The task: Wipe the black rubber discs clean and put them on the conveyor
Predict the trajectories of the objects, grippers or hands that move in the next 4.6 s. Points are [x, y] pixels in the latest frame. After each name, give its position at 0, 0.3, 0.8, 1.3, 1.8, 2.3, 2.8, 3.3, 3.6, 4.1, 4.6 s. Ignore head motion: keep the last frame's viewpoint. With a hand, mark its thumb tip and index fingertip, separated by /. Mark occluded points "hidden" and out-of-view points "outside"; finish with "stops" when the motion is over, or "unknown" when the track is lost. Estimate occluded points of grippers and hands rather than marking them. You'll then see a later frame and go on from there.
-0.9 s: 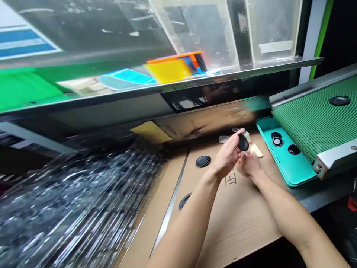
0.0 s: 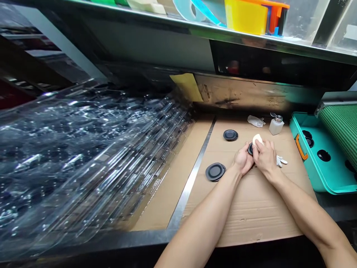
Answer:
cream half-round sponge: [257, 139] [252, 148] [261, 143] [254, 152] [253, 153] [254, 148] [256, 148] [257, 147] [274, 140] [289, 143] [289, 143]
small white cloth: [281, 161] [281, 161] [281, 161] [281, 161] [281, 161] [281, 161] [281, 161] [281, 161] [277, 157] [271, 151] [259, 150]
left hand: [247, 143]/[256, 140] [247, 142]/[254, 140] [244, 142]/[251, 140] [250, 143]/[257, 141] [250, 144]/[258, 145] [250, 144]/[259, 143] [251, 143]/[258, 143] [249, 143]/[256, 142] [246, 143]/[254, 141] [244, 140]/[252, 140] [248, 138]/[260, 152]
right hand: [253, 150]/[252, 144] [252, 153]/[252, 146] [258, 149]/[260, 138] [254, 151]/[254, 147] [255, 151]/[256, 146] [255, 149]/[259, 145] [257, 147]/[263, 144] [257, 147]/[263, 146] [275, 138]/[279, 137] [273, 148]/[276, 150] [261, 150]/[258, 149]

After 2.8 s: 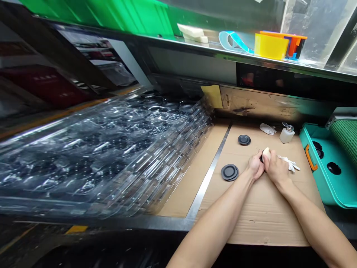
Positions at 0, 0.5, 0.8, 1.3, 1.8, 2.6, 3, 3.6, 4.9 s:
black rubber disc: [262, 158] [262, 156] [262, 155] [260, 151] [263, 159] [267, 165] stops
cream half-round sponge: [266, 153] [266, 153] [283, 147] [298, 151] stops
small white cloth: [291, 165] [291, 165] [287, 161] [282, 157] [272, 154] [275, 155] hidden hidden hidden
left hand: [261, 149]/[268, 149] [260, 148]/[267, 148] [257, 148]/[264, 147] [256, 145]/[263, 145] [259, 144]/[270, 157] [269, 149]/[271, 167] [266, 147]/[271, 166] [269, 150]/[270, 167] [268, 153]/[270, 168]
right hand: [266, 152]/[273, 151] [267, 153]/[272, 152] [284, 146]/[288, 145] [282, 155]/[285, 157] [271, 156]/[268, 154] [272, 158]/[271, 162] [270, 157]/[268, 160] [271, 158]/[271, 161] [271, 160]/[271, 162]

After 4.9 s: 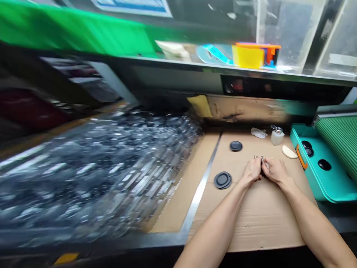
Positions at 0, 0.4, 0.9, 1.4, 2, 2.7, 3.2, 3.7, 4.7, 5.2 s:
black rubber disc: [262, 167] [262, 166] [269, 172] [265, 175] [265, 175] [265, 175] [265, 175] [264, 169] [259, 163] [260, 167]
small white cloth: hidden hidden [273, 159] [271, 161] [272, 162] [272, 162] [273, 160] [276, 155] [262, 158] [261, 158]
left hand: [261, 157]/[264, 171] [259, 154]/[266, 161] [267, 168]/[267, 157] [74, 28]/outside outside unknown
right hand: [264, 163]/[265, 166] [265, 160]/[264, 162] [268, 158]/[269, 158] [267, 161]/[267, 161] [267, 161]/[266, 161] [267, 161]/[266, 161] [268, 159]/[267, 159] [271, 153]/[270, 155] [263, 158]/[261, 157] [263, 159]/[262, 162]

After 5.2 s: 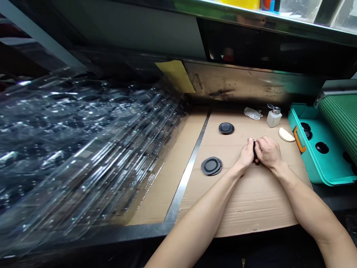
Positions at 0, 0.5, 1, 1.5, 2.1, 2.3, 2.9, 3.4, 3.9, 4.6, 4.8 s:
black rubber disc: [255, 151] [250, 147] [246, 142] [246, 142] [248, 141] [249, 141] [245, 142] [253, 144] [254, 144] [219, 128] [224, 129]
cream half-round sponge: [286, 135] [286, 135] [286, 135] [286, 135] [276, 131] [256, 138] [259, 138] [278, 134] [278, 136] [274, 136] [273, 136]
small white cloth: [256, 141] [259, 142] [264, 144] [262, 146] [272, 153] stops
right hand: [258, 143]/[256, 145] [259, 143]/[258, 144] [263, 143]/[262, 143] [260, 142]/[262, 147] [275, 135]/[276, 130] [253, 145]/[256, 136] [258, 145]/[257, 137] [275, 136]/[278, 131] [275, 138]/[277, 132] [274, 139]/[275, 134] [274, 139]/[275, 134]

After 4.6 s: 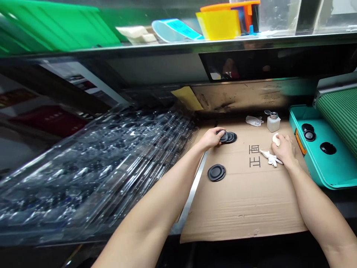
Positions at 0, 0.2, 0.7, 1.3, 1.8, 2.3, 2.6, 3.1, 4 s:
black rubber disc: [224, 137] [228, 137] [233, 142] outside hidden hidden hidden hidden hidden
stack of black rubber discs: [230, 138] [230, 138] [232, 144] outside hidden hidden hidden hidden hidden
left hand: [227, 131]/[227, 131] [233, 132]/[230, 131] [240, 148]/[237, 140] outside/[269, 255] [261, 244]/[262, 236] [251, 221]/[255, 221] [251, 220]/[255, 220] [263, 245]/[262, 227] [256, 234]/[257, 222]
right hand: [275, 142]/[276, 137] [275, 142]/[276, 137] [275, 140]/[276, 135] outside outside outside outside outside outside

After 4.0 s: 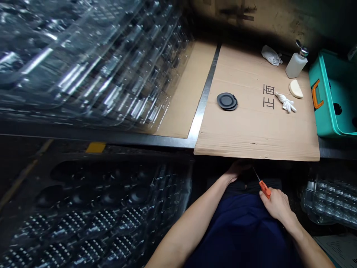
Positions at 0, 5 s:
orange air blow gun: [265, 188] outside
left hand: [251, 166]/[250, 160] outside
right hand: [262, 191]/[265, 198] [277, 98]/[275, 99]

